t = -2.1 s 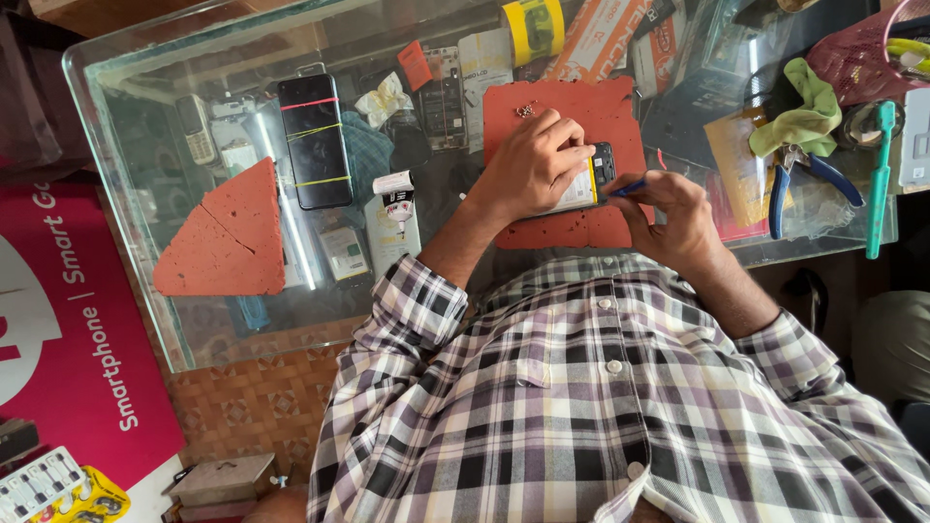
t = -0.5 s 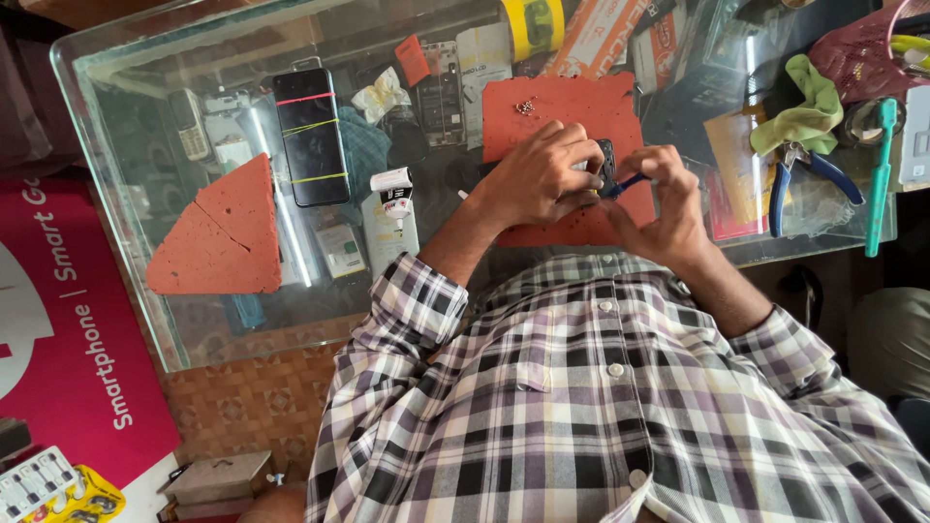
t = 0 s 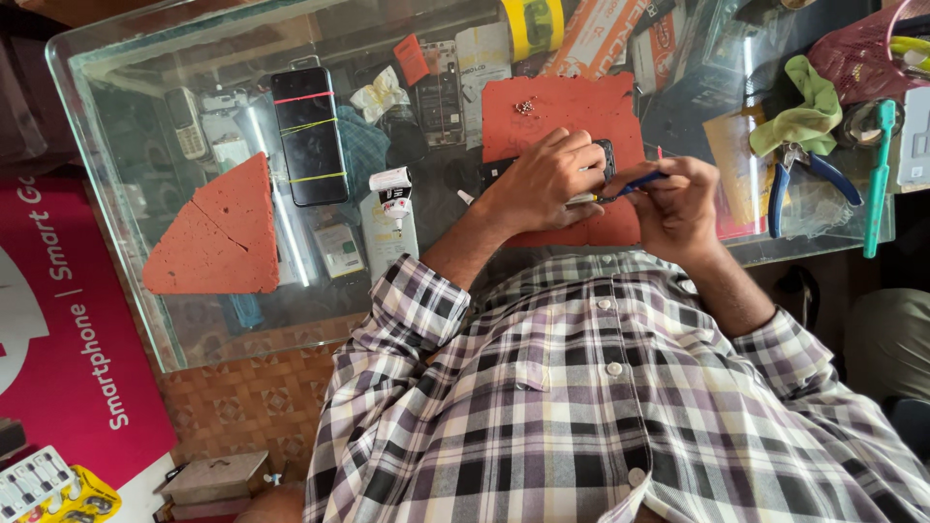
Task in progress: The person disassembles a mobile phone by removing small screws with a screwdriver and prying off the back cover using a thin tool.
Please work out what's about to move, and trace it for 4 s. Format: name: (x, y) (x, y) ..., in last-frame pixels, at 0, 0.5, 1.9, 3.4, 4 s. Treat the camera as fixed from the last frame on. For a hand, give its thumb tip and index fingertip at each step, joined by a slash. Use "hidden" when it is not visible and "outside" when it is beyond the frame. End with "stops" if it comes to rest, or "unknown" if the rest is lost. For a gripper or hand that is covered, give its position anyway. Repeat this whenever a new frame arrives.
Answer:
opened smartphone with exposed battery: (581, 171) (535, 175) (573, 178) (583, 177) (582, 176)
blue precision screwdriver: (636, 183) (673, 145) (640, 122) (647, 119) (657, 118)
left hand: (604, 221)/(589, 191) (601, 195)/(595, 190) (570, 152)/(563, 148) (593, 227)/(596, 159) (604, 216)/(596, 160)
right hand: (630, 188)/(664, 159) (658, 158)/(716, 119) (619, 136)/(656, 96) (623, 132)/(670, 81) (651, 130)/(694, 98)

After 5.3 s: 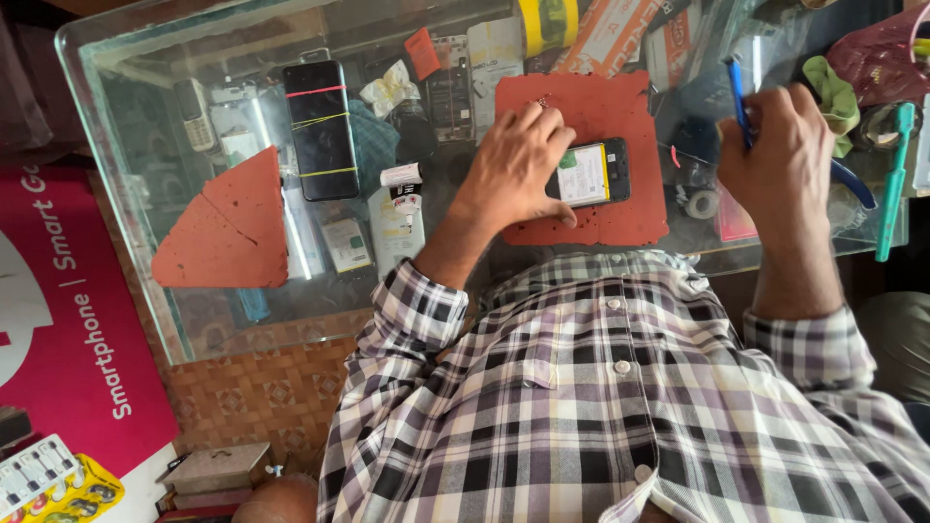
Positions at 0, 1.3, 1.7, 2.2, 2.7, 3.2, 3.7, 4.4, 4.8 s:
opened smartphone with exposed battery: (578, 176) (559, 126) (559, 125) (556, 124) (559, 127) (561, 129) (574, 139) (585, 146) (591, 150)
blue precision screwdriver: (740, 105) (755, 133) stops
left hand: (572, 227)/(559, 135) (572, 121)/(553, 73) (596, 127)/(549, 71) (602, 133)/(540, 65) (610, 143)/(543, 68) (605, 144)/(546, 72) (589, 131)/(557, 72) (597, 147)/(565, 77) (605, 158)/(574, 87)
right hand: (735, 127)/(752, 117) (607, 189)/(591, 170) (607, 197)/(592, 183) (607, 195)/(594, 184) (608, 202)/(590, 181) (603, 197)/(594, 188) (611, 184)/(607, 170) (617, 169)/(625, 167) (627, 162)/(630, 157)

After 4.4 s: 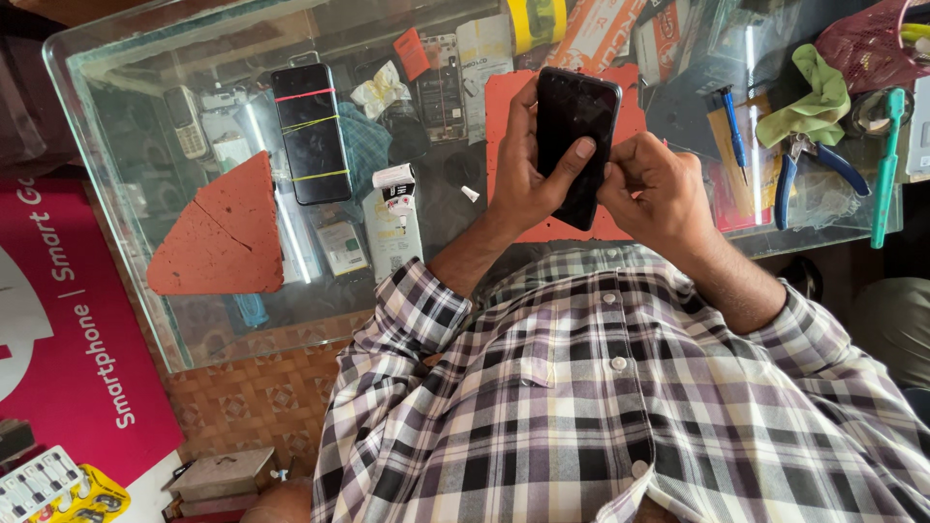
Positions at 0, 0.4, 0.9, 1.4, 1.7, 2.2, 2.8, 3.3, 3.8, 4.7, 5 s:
opened smartphone with exposed battery: (575, 142) (582, 147) (588, 151) (594, 169) (596, 178) (602, 185) (605, 205) (613, 215) (605, 97) (547, 109) (558, 116)
left hand: (586, 143)/(552, 74) (595, 154)/(562, 84) (621, 194)/(572, 91) (614, 205)/(590, 115) (614, 203)/(600, 124) (611, 208)/(609, 129) (614, 238)/(624, 152) (617, 244)/(639, 171) (594, 170)/(551, 73) (579, 133)/(536, 82) (597, 147)/(550, 81)
right hand: (608, 165)/(616, 162) (618, 157)/(620, 152) (644, 151)/(639, 118) (650, 173)/(638, 154) (649, 184)/(634, 161) (648, 190)/(640, 161) (644, 193)/(636, 174) (651, 198)/(645, 196) (706, 154)/(696, 122) (618, 180)/(611, 157) (616, 184)/(613, 157)

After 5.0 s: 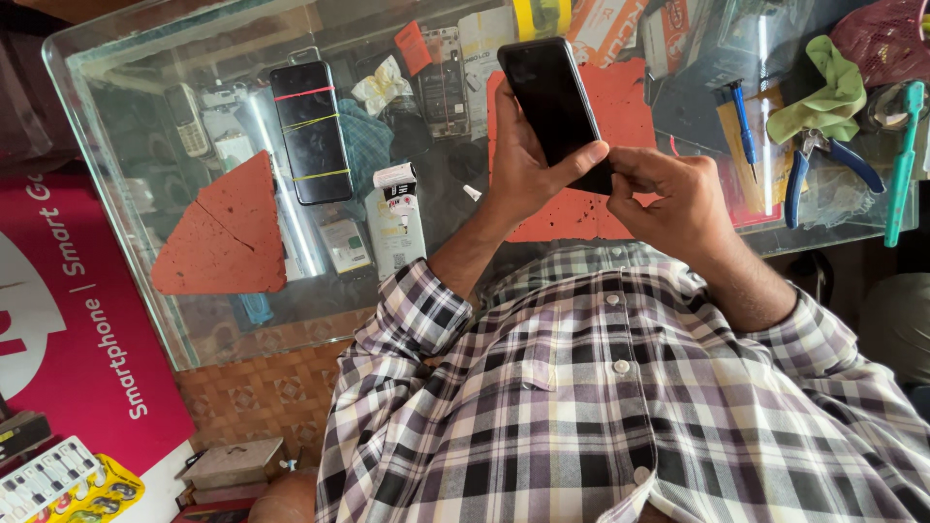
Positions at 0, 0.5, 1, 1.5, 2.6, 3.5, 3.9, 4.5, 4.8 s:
opened smartphone with exposed battery: (557, 113) (564, 116) (575, 122) (578, 134) (600, 144) (618, 173) (630, 198) (598, 149) (569, 152)
left hand: (597, 145)/(548, 78) (604, 156)/(553, 77) (611, 171)/(561, 74) (615, 184)/(564, 90) (621, 200)/(579, 97) (609, 216)/(614, 119) (612, 227)/(635, 149) (602, 211)/(573, 88) (553, 180)/(605, 101)
right hand: (616, 182)/(613, 155) (617, 179)/(623, 166) (624, 168)/(625, 152) (620, 166)/(626, 156) (652, 146)/(653, 101) (672, 163)/(666, 127) (674, 193)/(652, 151) (651, 130)/(653, 94) (634, 137)/(641, 95)

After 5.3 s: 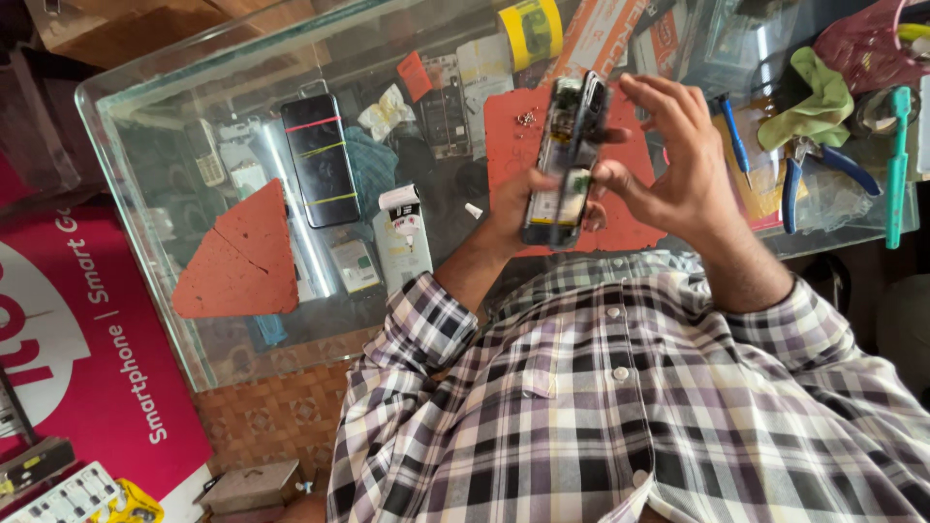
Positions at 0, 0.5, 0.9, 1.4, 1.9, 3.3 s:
opened smartphone with exposed battery: (559, 161) (527, 140) (501, 124) (442, 104) stops
black phone back frame: (586, 142) (559, 122) (624, 76) (570, 89) (577, 84) (546, 104)
left hand: (552, 175)/(609, 154) (566, 159)/(532, 93) (506, 123)/(503, 57) (440, 94)/(428, 47) stops
right hand: (595, 170)/(627, 80) (585, 186)/(591, 159) (647, 118)/(650, 122) (612, 115)/(614, 103) (620, 111)/(621, 101) (587, 131)/(590, 117)

